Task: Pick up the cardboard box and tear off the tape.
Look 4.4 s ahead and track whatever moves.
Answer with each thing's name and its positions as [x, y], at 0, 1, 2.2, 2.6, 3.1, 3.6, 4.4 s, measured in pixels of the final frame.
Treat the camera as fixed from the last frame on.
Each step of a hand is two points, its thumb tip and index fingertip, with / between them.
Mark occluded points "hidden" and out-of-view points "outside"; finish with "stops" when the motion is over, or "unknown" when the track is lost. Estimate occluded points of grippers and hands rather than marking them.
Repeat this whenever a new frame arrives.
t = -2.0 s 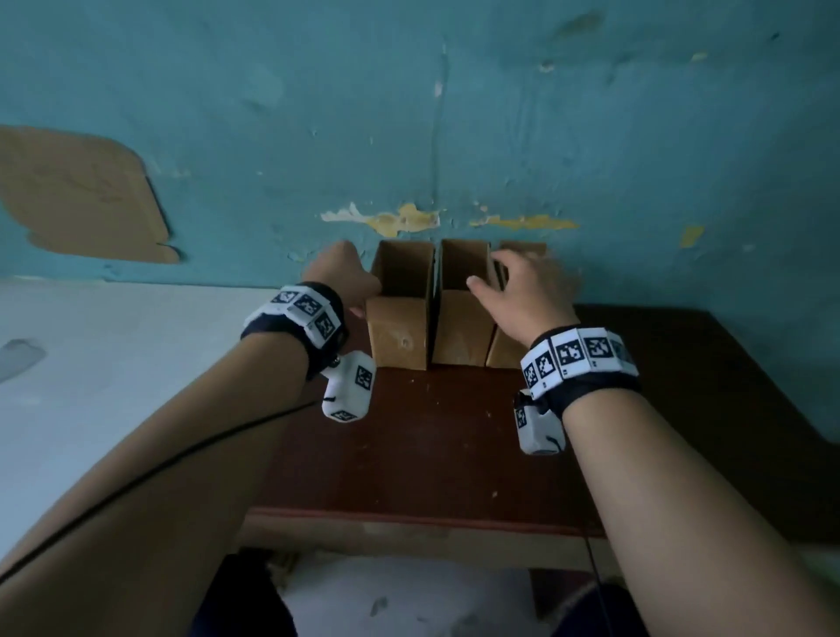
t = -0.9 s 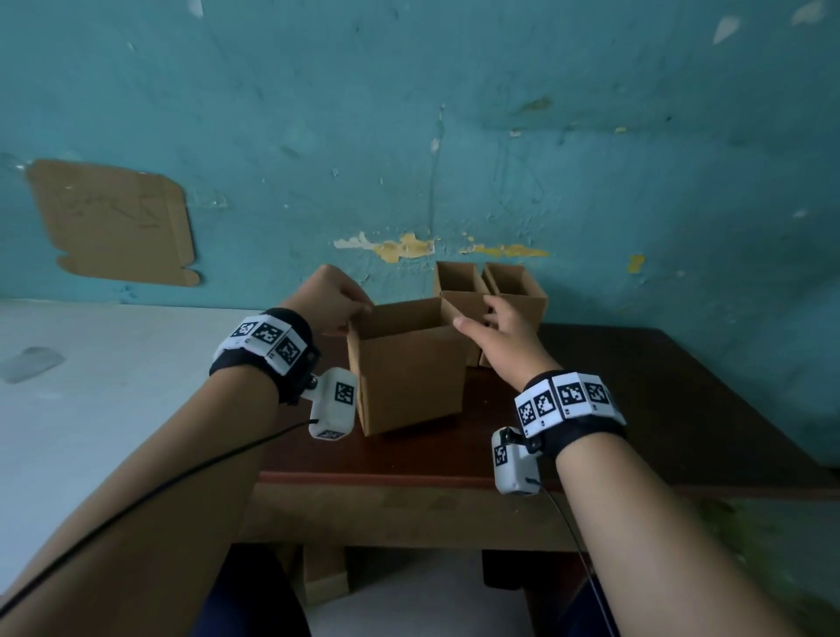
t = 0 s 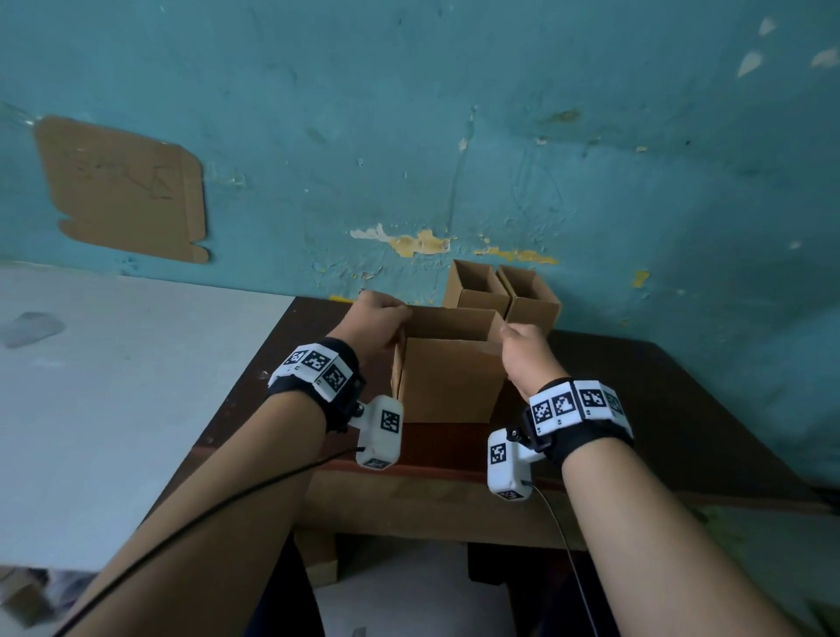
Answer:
brown cardboard box: [449, 365] [470, 360] stops
left hand: [406, 312]/[410, 326] [452, 302]/[436, 317] [436, 310]/[439, 321] [430, 308]/[433, 317] [429, 308]/[433, 314] [432, 305]/[433, 311] [460, 300]/[435, 301]
right hand: [506, 328]/[485, 341] [525, 321]/[510, 341] [526, 323]/[508, 334] [526, 321]/[509, 336] [525, 318]/[511, 332] [526, 319]/[509, 336] [527, 318]/[515, 334]

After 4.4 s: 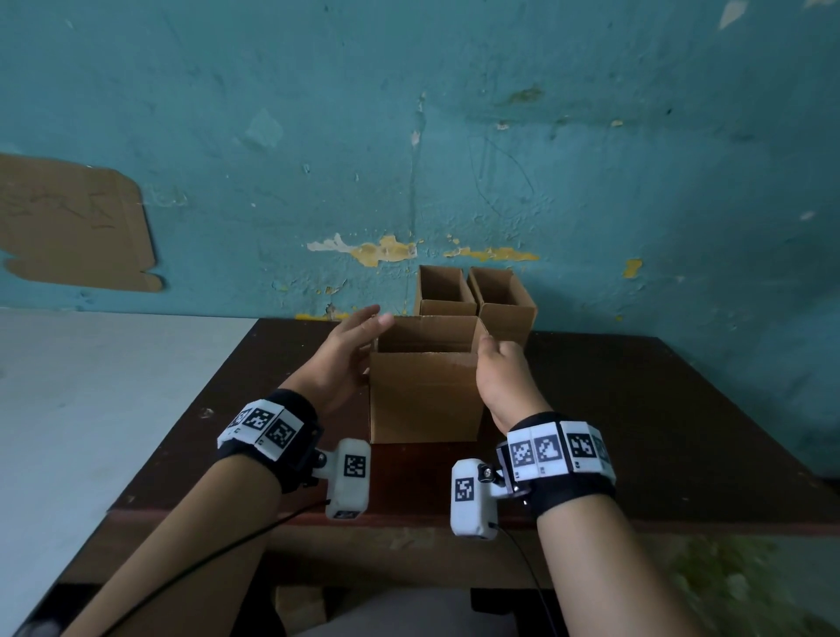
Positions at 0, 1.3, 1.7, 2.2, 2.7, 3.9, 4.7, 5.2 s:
brown cardboard box: [425, 380] [432, 364] [430, 344] [429, 332] [429, 342] [426, 358] [431, 363] [432, 365]
left hand: [400, 317]/[387, 317] [408, 384]/[396, 316] [399, 362]/[393, 314] [405, 344]/[395, 316] [403, 366]/[362, 285] [425, 337]/[438, 317] [443, 335]/[457, 322] [451, 341]/[456, 338]
right hand: [488, 330]/[477, 349] [507, 307]/[484, 321] [507, 321]/[474, 326] [469, 362]/[482, 316] [449, 372]/[480, 304] [420, 394]/[452, 307] [424, 394]/[455, 311] [429, 396]/[457, 315]

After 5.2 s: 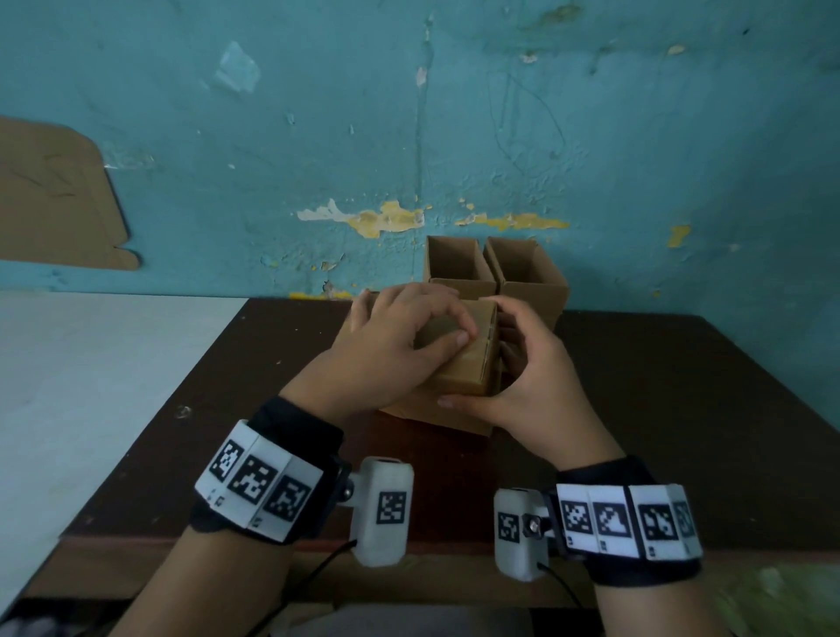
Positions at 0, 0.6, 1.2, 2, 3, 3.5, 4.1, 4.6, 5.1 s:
left hand: [468, 336]/[473, 331] [453, 328]/[464, 315] [453, 328]/[459, 318] [453, 324]/[458, 315] [462, 356]/[476, 332] [471, 340]/[487, 322] [464, 354]/[484, 335] [458, 355]/[485, 342] [445, 361]/[482, 327]
right hand: [440, 404]/[475, 300] [440, 405]/[479, 302] [441, 407]/[475, 302] [438, 403]/[478, 299] [439, 403]/[477, 305] [438, 400]/[471, 318] [439, 406]/[481, 306] stops

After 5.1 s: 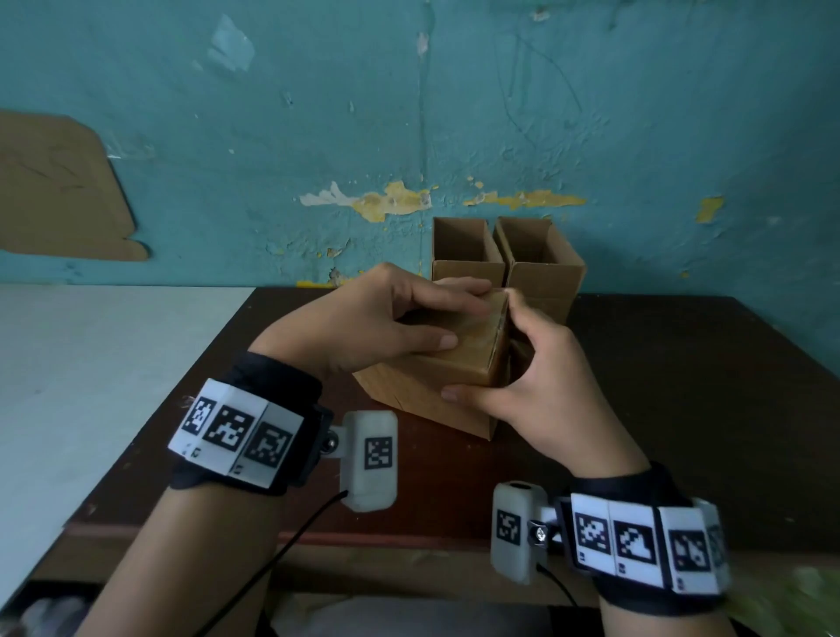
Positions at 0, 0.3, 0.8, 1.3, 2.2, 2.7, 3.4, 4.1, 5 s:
strip of clear packing tape: hidden hidden hidden hidden hidden hidden [486, 312] [478, 299] [508, 296]
left hand: [446, 346]/[486, 309] [450, 344]/[490, 320] [455, 335]/[494, 323] [457, 335]/[491, 316] [441, 329]/[486, 317] [456, 329]/[484, 318] [462, 309]/[468, 314] [470, 291]/[471, 294] [444, 289]/[473, 282]
right hand: [439, 395]/[492, 284] [446, 396]/[490, 287] [445, 390]/[487, 290] [444, 390]/[483, 288] [445, 388]/[487, 287] [448, 384]/[479, 297] [442, 376]/[461, 304] [460, 323]/[468, 281] [515, 297]/[511, 297]

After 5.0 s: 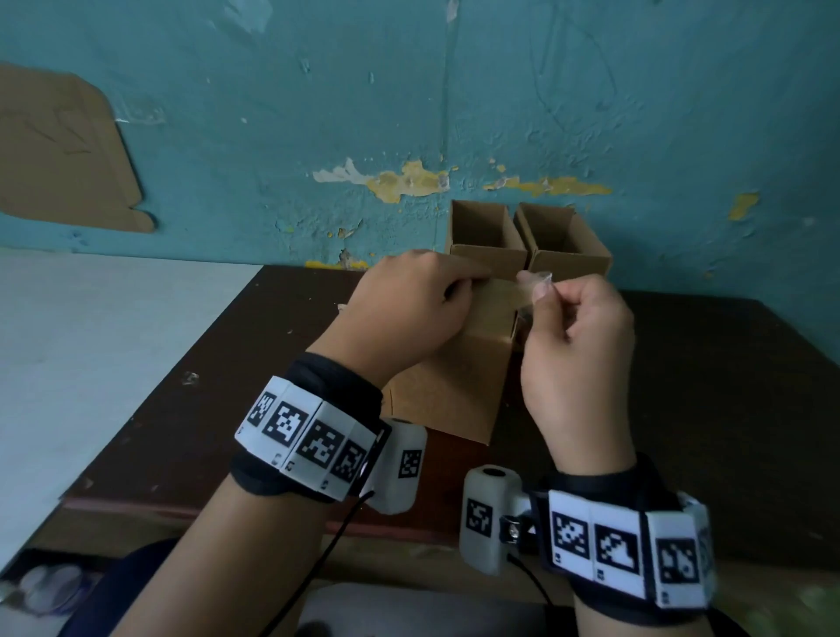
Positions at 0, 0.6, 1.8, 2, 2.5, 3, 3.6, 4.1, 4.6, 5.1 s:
brown cardboard box: [450, 364] [453, 363] [454, 365] [455, 366] [465, 365] [468, 369] [464, 372] [462, 374] [462, 366] [494, 337]
strip of clear packing tape: [533, 285] [543, 302] [539, 330] [540, 333] [556, 304] [546, 316] [547, 342] [548, 373] [551, 358] [563, 303]
left hand: [464, 274]/[495, 269] [464, 273]/[491, 272] [534, 349]/[503, 280] [536, 350]/[507, 277] [556, 352]/[543, 259] [554, 354]/[538, 289] [557, 356]/[533, 299] [555, 354]/[533, 297] [514, 384]/[530, 289] [486, 357]/[482, 268]
right hand: [541, 286]/[536, 286] [557, 290]/[554, 286] [571, 345]/[547, 332] [576, 352]/[552, 337] [581, 314]/[595, 305] [558, 321]/[570, 300] [568, 360]/[563, 339] [596, 385]/[572, 376] [615, 371]/[585, 361] [616, 311]/[594, 310]

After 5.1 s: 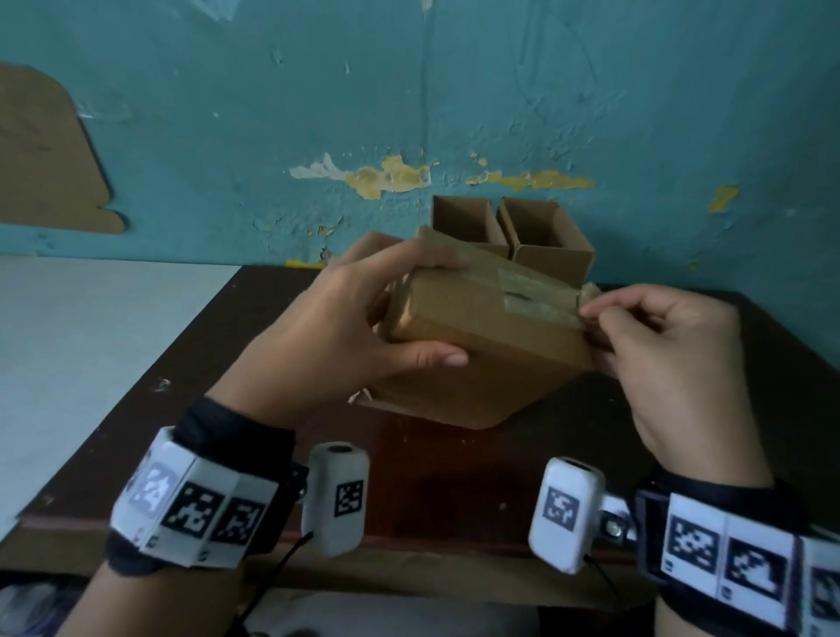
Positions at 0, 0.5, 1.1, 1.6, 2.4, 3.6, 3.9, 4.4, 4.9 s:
brown cardboard box: [472, 335] [468, 344] [474, 334] [437, 333] [418, 348] [433, 356] [439, 358] [440, 360] [438, 366]
strip of clear packing tape: [545, 298] [532, 304] [561, 310] [567, 317] [550, 343] [557, 314] [536, 299] [534, 286] [541, 304]
left hand: [464, 356]/[459, 263] [435, 372]/[426, 289] [443, 364]/[442, 281] [405, 359]/[400, 281] [383, 350]/[374, 295] [393, 362]/[389, 301] [406, 362]/[394, 302] stops
right hand: [598, 305]/[576, 305] [588, 305]/[590, 302] [613, 318]/[609, 311] [627, 341]/[623, 336] [618, 352]/[599, 349] [575, 310]/[561, 315] [558, 295]/[578, 289] [527, 301]/[538, 285] [548, 312]/[535, 295]

